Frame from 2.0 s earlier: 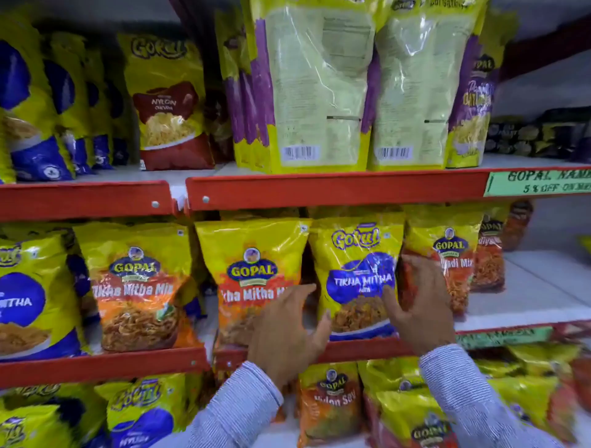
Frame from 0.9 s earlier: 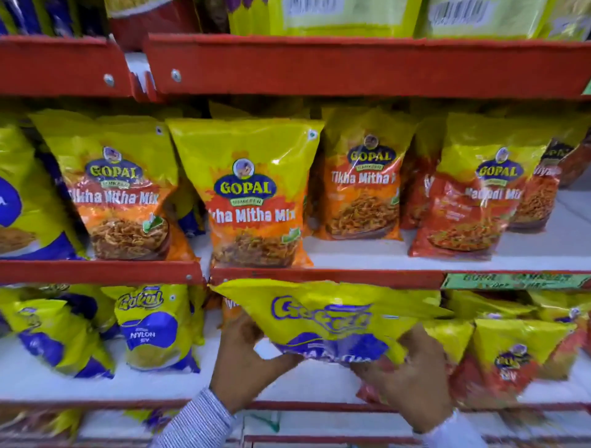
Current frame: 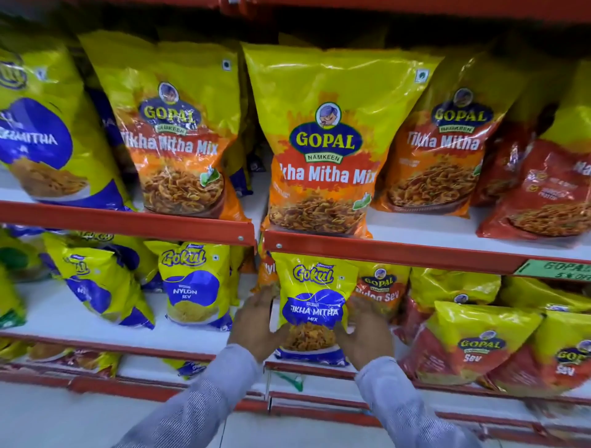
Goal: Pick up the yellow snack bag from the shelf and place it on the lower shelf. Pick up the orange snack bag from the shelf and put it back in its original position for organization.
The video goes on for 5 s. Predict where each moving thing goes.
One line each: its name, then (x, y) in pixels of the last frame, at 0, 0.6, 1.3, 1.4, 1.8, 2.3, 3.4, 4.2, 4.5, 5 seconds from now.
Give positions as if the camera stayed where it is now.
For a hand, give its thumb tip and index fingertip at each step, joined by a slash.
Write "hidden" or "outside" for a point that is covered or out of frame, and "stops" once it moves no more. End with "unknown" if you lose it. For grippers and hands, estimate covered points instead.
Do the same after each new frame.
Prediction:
orange and yellow Gopal Tikha Mitha Mix bag: (171, 132) (171, 132) (165, 152) (146, 143) (271, 120) (443, 198) (462, 173) (472, 169) (476, 170) (466, 168)
left hand: (291, 324)/(279, 291) (167, 209)/(120, 157) (157, 198)/(144, 166) (149, 197)/(126, 162) (224, 220)/(203, 159) (422, 278)/(375, 218) (478, 214)/(427, 183) (456, 72)/(459, 70) (449, 122)/(483, 89) (422, 187)/(440, 165)
right hand: (337, 323)/(342, 306) (183, 209)/(218, 156) (184, 200)/(207, 167) (174, 198)/(198, 159) (280, 236)/(302, 190) (495, 284)/(477, 246) (484, 208)/(489, 191) (589, 74)/(572, 65) outside (567, 122)/(585, 81)

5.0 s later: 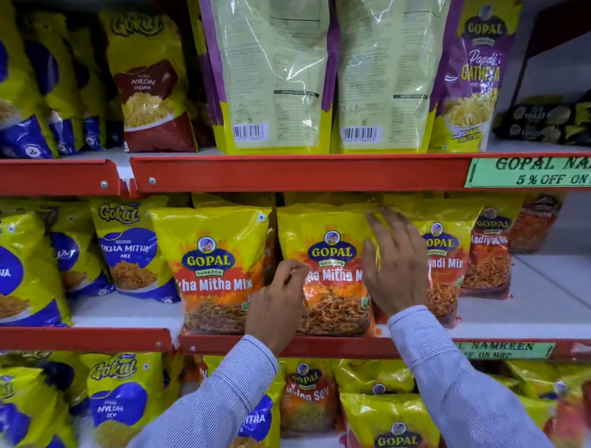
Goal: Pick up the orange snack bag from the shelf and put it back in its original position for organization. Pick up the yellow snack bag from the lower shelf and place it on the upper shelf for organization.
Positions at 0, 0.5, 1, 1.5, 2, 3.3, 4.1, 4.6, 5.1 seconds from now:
yellow and blue Gokul Tikha Mitha Mix bag: (251, 411) (251, 411) (254, 418) outside (204, 334) (132, 266) (117, 267) (107, 265) (113, 262)
left hand: (295, 289)/(304, 271) (248, 438)/(256, 389) outside/(224, 417) outside/(203, 439) (139, 386)/(148, 358) (90, 289)/(97, 282) (45, 217)/(52, 212) (55, 224)/(58, 212) (95, 280)/(95, 246)
right hand: (370, 238)/(372, 213) (295, 400)/(290, 356) (257, 436)/(269, 430) outside/(259, 440) (189, 372)/(213, 354) (115, 279)/(135, 269) (144, 228)/(138, 214) (128, 224)/(132, 199) (109, 277)/(109, 241)

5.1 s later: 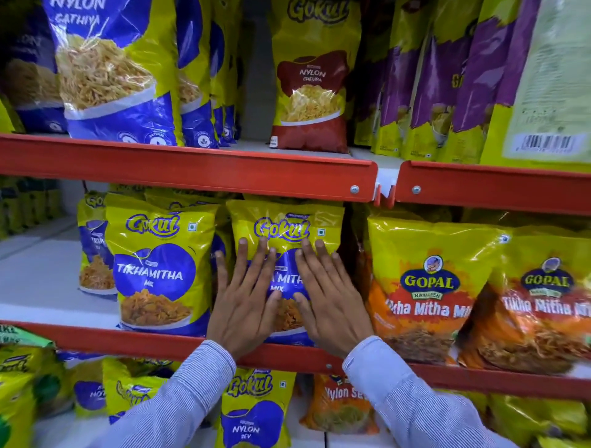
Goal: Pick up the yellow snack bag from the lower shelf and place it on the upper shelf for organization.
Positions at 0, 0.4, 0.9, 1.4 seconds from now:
left hand: (278, 290)/(272, 251) (391, 323)/(392, 271) (402, 316)/(399, 260) (451, 312)/(441, 254)
right hand: (298, 289)/(301, 248) (417, 301)/(434, 259) (417, 297)/(428, 253) (509, 290)/(542, 251)

